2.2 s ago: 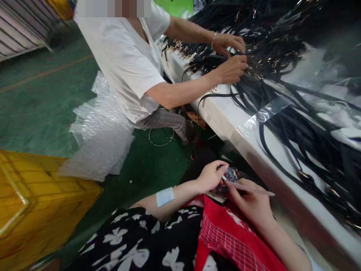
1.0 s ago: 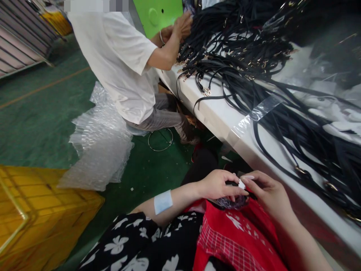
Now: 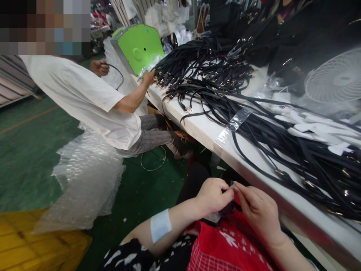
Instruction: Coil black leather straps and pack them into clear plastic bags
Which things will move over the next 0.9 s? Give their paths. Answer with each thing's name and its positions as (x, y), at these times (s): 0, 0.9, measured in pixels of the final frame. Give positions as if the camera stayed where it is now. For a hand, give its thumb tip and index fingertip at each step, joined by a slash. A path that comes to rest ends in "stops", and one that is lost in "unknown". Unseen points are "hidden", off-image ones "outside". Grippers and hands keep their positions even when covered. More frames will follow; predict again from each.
coiled black strap in clear plastic wrap: (221, 209) (225, 201)
left hand: (233, 189)/(228, 201) (229, 180)/(224, 182)
right hand: (237, 191)/(233, 184) (252, 184)/(244, 186)

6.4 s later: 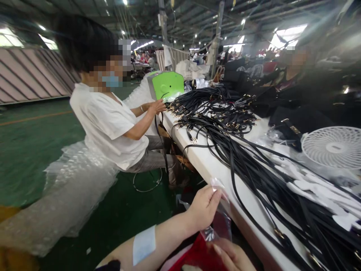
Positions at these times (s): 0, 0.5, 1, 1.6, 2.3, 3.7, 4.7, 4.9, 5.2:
long clear plastic sleeve bag: (217, 215) (212, 209) (206, 208) (227, 234) (226, 236) outside (247, 245) (237, 236) (239, 235)
black leather strap with gold buckle: hidden hidden hidden hidden hidden (262, 224) (269, 234) (302, 251) (302, 257)
left hand: (223, 193)/(231, 202) (214, 185)/(209, 189) (207, 170)/(204, 175) (225, 238)/(219, 244) (224, 246)/(217, 248) outside (244, 263)/(238, 254) (236, 250)/(230, 245) (238, 246)/(232, 242)
right hand: (213, 248)/(205, 255) (214, 239)/(208, 237) (222, 254)/(219, 229) (270, 242)/(265, 239) outside (240, 227)/(239, 221) (266, 234)/(254, 226) (306, 250)/(287, 238) (303, 251)/(282, 242)

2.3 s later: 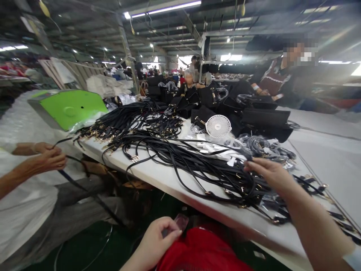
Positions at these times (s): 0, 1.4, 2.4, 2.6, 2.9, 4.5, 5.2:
long clear plastic sleeve bag: (180, 223) (192, 238) (192, 216) (187, 215) (188, 213) (175, 219) (182, 216)
black leather strap with gold buckle: hidden (194, 193) (200, 196) (211, 193) (209, 196) (193, 189) (205, 199)
left hand: (180, 232)/(177, 239) (196, 250)/(193, 249) (192, 229)/(190, 228) (188, 226)/(185, 227) (189, 222)/(186, 223) (174, 201)/(184, 210) (179, 203)/(187, 220)
right hand: (246, 164)/(244, 167) (182, 206)/(184, 203) (198, 198)/(193, 199) (211, 190)/(206, 191) (208, 192)/(203, 195) (199, 177)/(191, 175) (216, 179)/(198, 175)

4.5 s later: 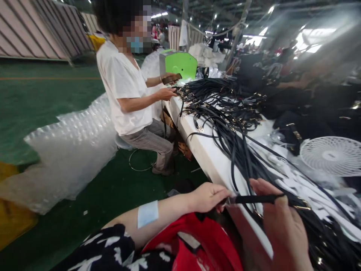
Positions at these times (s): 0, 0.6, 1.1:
long clear plastic sleeve bag: (222, 205) (229, 209) (227, 211)
black leather strap with gold buckle: (259, 199) (276, 225) (253, 207)
left hand: (232, 191)/(232, 205) (236, 197)/(230, 215) (234, 196)/(234, 215)
right hand: (280, 197)/(262, 184) (316, 223)/(282, 194) (251, 207)/(242, 188)

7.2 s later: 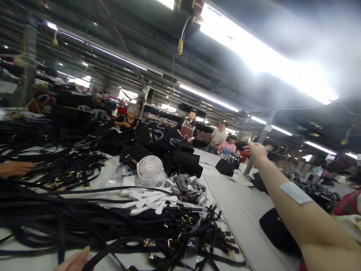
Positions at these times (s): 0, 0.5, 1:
black leather strap with gold buckle: (104, 252) (93, 251) (92, 227)
right hand: (247, 140)/(243, 144) (114, 211)/(94, 200) (122, 163)/(79, 198)

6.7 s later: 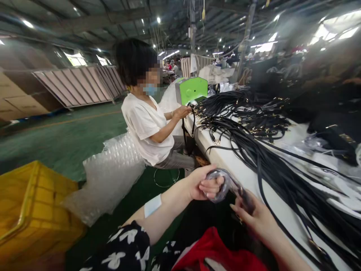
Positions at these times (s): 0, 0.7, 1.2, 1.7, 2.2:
long clear plastic sleeve bag: (226, 182) (237, 189) (217, 170) (233, 186) (239, 211)
black leather strap with gold buckle: (226, 182) (237, 189) (217, 170) (233, 186) (239, 211)
left hand: (217, 166)/(219, 184) (243, 192)/(238, 192) (207, 153)/(214, 157) (244, 200)/(241, 196) (239, 190)/(244, 223)
right hand: (231, 206)/(231, 194) (241, 210)/(233, 221) (233, 217)/(223, 233) (246, 212)/(242, 226) (252, 214)/(243, 226)

